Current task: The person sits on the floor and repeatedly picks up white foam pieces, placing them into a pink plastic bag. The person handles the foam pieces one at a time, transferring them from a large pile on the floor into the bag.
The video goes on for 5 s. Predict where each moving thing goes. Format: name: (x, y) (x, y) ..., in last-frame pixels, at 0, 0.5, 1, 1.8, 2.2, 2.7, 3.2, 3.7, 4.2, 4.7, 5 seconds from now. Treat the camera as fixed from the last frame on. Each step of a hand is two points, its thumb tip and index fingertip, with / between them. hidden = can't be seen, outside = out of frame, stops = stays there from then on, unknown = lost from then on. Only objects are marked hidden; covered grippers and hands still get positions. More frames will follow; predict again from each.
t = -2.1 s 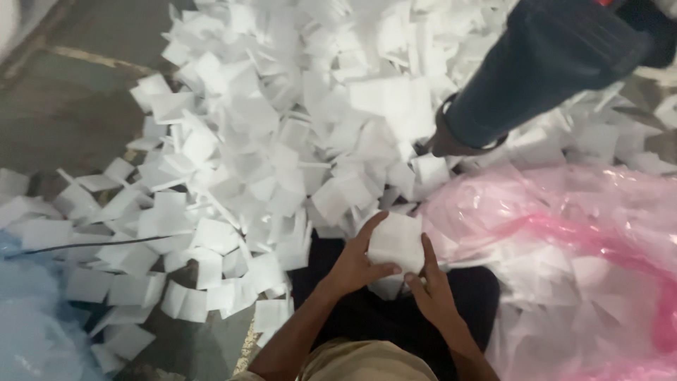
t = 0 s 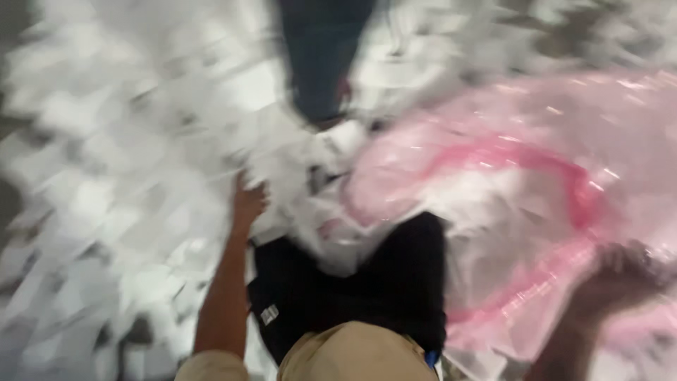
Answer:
folded white foam piece: hidden (305, 212) (367, 226) (324, 234) (315, 217) (312, 165) (324, 227) (331, 232) (315, 189) (306, 139) (318, 194)
small white foam triangle: hidden hidden (474, 220) (351, 219) (343, 186) (339, 146) (345, 216) (351, 227) (341, 190) (336, 146) hidden
left hand: (248, 174)/(252, 164) (286, 188)/(299, 211) (361, 238)/(364, 226) (332, 250)/(313, 221) (313, 212)/(299, 188) (306, 152)/(297, 132) (332, 247)/(316, 210) (333, 249)/(310, 210) (312, 183)/(293, 162) (299, 127)/(278, 108) (313, 188)/(293, 167)
right hand: (613, 257)/(620, 246) (485, 203)/(494, 195) (482, 229)/(490, 219) (349, 238)/(354, 204) (354, 200)/(334, 191) (346, 146)/(334, 141) (343, 246)/(353, 200) (353, 250)/(361, 210) (352, 191)/(338, 177) (344, 133)/(327, 133) (346, 200)/(347, 170)

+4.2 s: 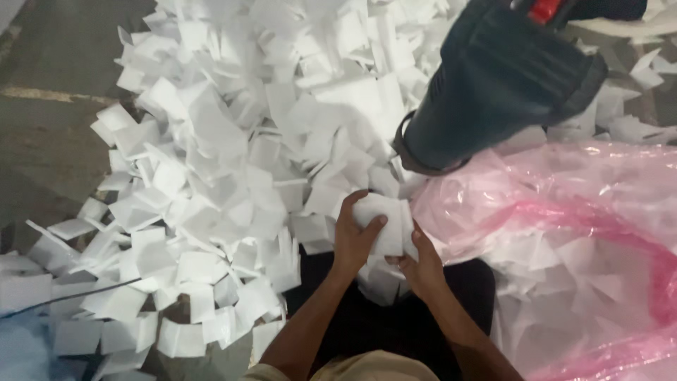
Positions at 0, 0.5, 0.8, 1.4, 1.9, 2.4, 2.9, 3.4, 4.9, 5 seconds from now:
folded white foam piece: (381, 224) (383, 175) (385, 231) (446, 291) hidden hidden hidden hidden hidden hidden
small white foam triangle: (407, 231) (411, 187) hidden hidden hidden hidden hidden hidden hidden hidden
folded white foam piece: hidden hidden hidden hidden hidden (383, 264) (378, 279) (369, 273) (371, 248) (369, 255)
small white foam triangle: hidden hidden hidden hidden hidden hidden (480, 291) (399, 267) (395, 226) (394, 242)
left hand: (384, 219)/(368, 194) (383, 164)/(366, 142) (385, 225)/(369, 200) (399, 319)/(384, 279) (373, 240)/(363, 217) (382, 263)/(373, 246) (374, 274)/(366, 253) (369, 284)/(353, 251) (377, 268)/(363, 226) (374, 284)/(360, 239)
right hand: (416, 233)/(401, 216) (420, 176)/(400, 171) (413, 243)/(415, 211) (504, 316)/(511, 308) (610, 302)/(604, 290) (534, 259)/(558, 233) (463, 298)/(485, 269) (389, 296)/(411, 246) (396, 251)/(404, 221) (392, 267)/(406, 230)

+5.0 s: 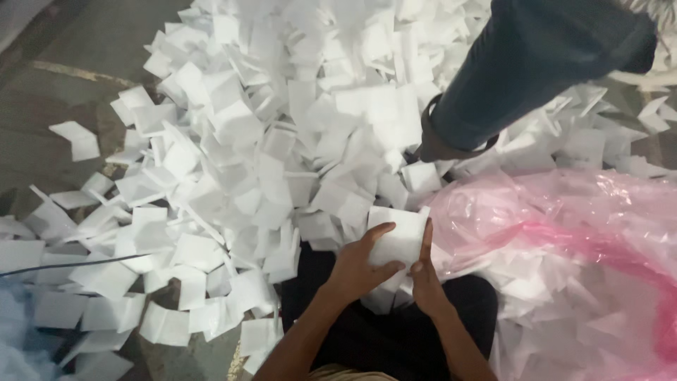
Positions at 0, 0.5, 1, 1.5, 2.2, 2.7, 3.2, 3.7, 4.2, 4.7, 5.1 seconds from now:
folded white foam piece: (396, 241) (390, 248) (398, 193) (409, 165) (429, 282) hidden hidden hidden hidden hidden hidden
small white foam triangle: (422, 231) (412, 249) (426, 207) (431, 179) hidden hidden hidden hidden hidden hidden hidden
folded white foam piece: hidden hidden hidden hidden hidden hidden (407, 275) (452, 235) (420, 242) (404, 238) (414, 208)
small white foam triangle: hidden hidden hidden hidden hidden hidden (519, 258) (494, 253) (462, 246) (429, 229) (441, 195)
left hand: (402, 267)/(390, 223) (397, 259)/(371, 208) (405, 183)/(382, 149) (417, 147)/(392, 116) (401, 277)/(392, 249) (413, 284)/(413, 261) (401, 289)/(397, 272) (450, 240)/(446, 229) (417, 256)/(409, 230) (411, 252)/(397, 219) (422, 206)/(412, 180)
right hand: (418, 256)/(432, 222) (404, 275)/(419, 236) (440, 204)/(418, 194) (448, 170)/(419, 162) (463, 292)/(466, 273) (612, 354)/(615, 348) (514, 272)/(547, 249) (489, 203)/(506, 187) (478, 243)/(477, 236) (441, 256)/(433, 228) (456, 214)/(432, 200)

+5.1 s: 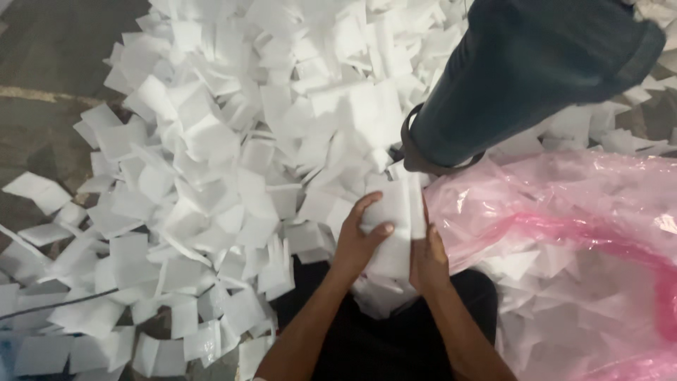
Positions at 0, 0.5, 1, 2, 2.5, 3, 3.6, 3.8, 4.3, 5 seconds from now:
folded white foam piece: (387, 226) (399, 205) (403, 256) (398, 168) (408, 238) (536, 291) hidden hidden hidden hidden
small white foam triangle: (417, 207) (424, 186) (430, 253) (427, 183) hidden hidden hidden hidden hidden hidden
folded white foam piece: hidden hidden hidden hidden hidden hidden hidden (410, 267) (427, 285) (402, 270)
small white foam triangle: hidden hidden hidden hidden hidden hidden hidden hidden (535, 268) (428, 262)
left hand: (393, 227)/(381, 197) (408, 196)/(393, 163) (414, 290)/(399, 240) (403, 157)/(384, 133) (416, 236)/(400, 204) (396, 279)/(380, 248) (388, 269)/(389, 253) (394, 274)/(397, 261) (412, 280)/(404, 253) (416, 301)/(384, 251)
right hand: (433, 228)/(409, 213) (433, 195)/(410, 182) (413, 293)/(434, 241) (438, 166)/(411, 166) (421, 253)/(432, 225) (565, 311)/(573, 301) (540, 300)/(543, 291) (522, 268)/(531, 255) (525, 279)/(541, 264) (443, 276)/(431, 250)

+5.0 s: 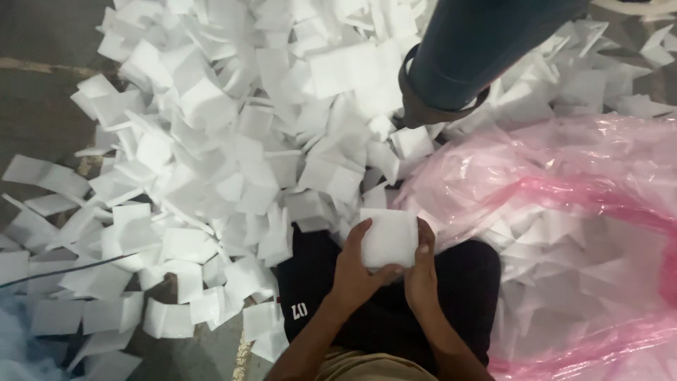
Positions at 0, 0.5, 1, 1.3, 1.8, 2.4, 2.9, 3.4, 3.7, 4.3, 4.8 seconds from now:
folded white foam piece: (386, 239) (372, 226) (374, 153) (384, 182) (383, 226) (376, 179) (379, 147) (390, 231) (397, 258) (391, 263) (384, 171)
small white foam triangle: (413, 231) (404, 208) (406, 146) (410, 164) (410, 224) (408, 184) hidden hidden hidden hidden hidden
left hand: (399, 268)/(368, 220) (379, 230)/(359, 192) (382, 147)/(363, 112) (392, 195)/(368, 149) (389, 258)/(364, 201) (379, 174)/(355, 137) (385, 141)/(357, 107) (384, 234)/(367, 201) (384, 249)/(379, 222) (391, 246)/(395, 232) (384, 149)/(389, 142)
right hand: (426, 244)/(416, 220) (413, 225)/(408, 204) (418, 135)/(398, 130) (415, 184)/(415, 160) (398, 259)/(418, 211) (420, 184)/(407, 167) (406, 161)/(408, 144) (401, 255)/(423, 220) (418, 276)/(432, 245) (413, 243)/(394, 219) (413, 153)/(393, 143)

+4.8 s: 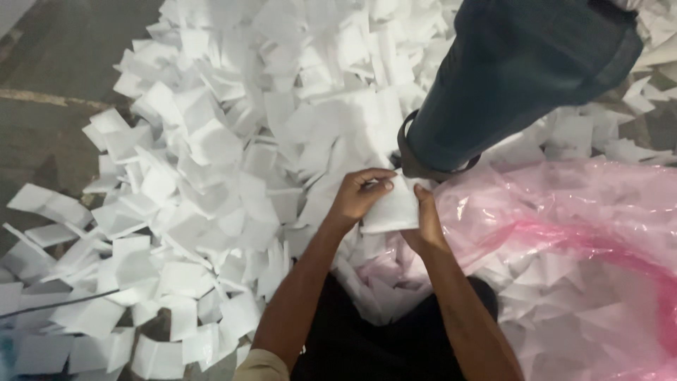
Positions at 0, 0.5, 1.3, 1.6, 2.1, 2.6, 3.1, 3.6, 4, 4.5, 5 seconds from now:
folded white foam piece: (390, 205) (392, 263) hidden hidden hidden hidden hidden hidden hidden hidden hidden
folded white foam piece: hidden hidden hidden (345, 193) (398, 320) (398, 282) (383, 276) (374, 268) (375, 210) (386, 235) (392, 268)
small white foam triangle: hidden hidden hidden hidden (568, 266) (492, 302) (418, 266) (405, 247) (407, 196) (409, 221) (417, 267)
left hand: (391, 185)/(395, 178) (403, 241)/(401, 225) (349, 239)/(340, 201) (349, 225)/(347, 204) (385, 322)/(391, 312) (383, 280)/(381, 253) (382, 280)/(371, 249) (380, 266)/(368, 231) (379, 201)/(371, 174) (389, 248)/(376, 205) (395, 300)/(380, 243)
right hand: (418, 188)/(398, 178) (420, 233)/(411, 207) outside (562, 322)/(570, 311) (544, 287)/(550, 267) (500, 306)/(515, 291) (421, 278)/(423, 253) (418, 263)/(409, 240) (424, 199)/(407, 183) (413, 242)/(414, 216) (400, 297)/(426, 252)

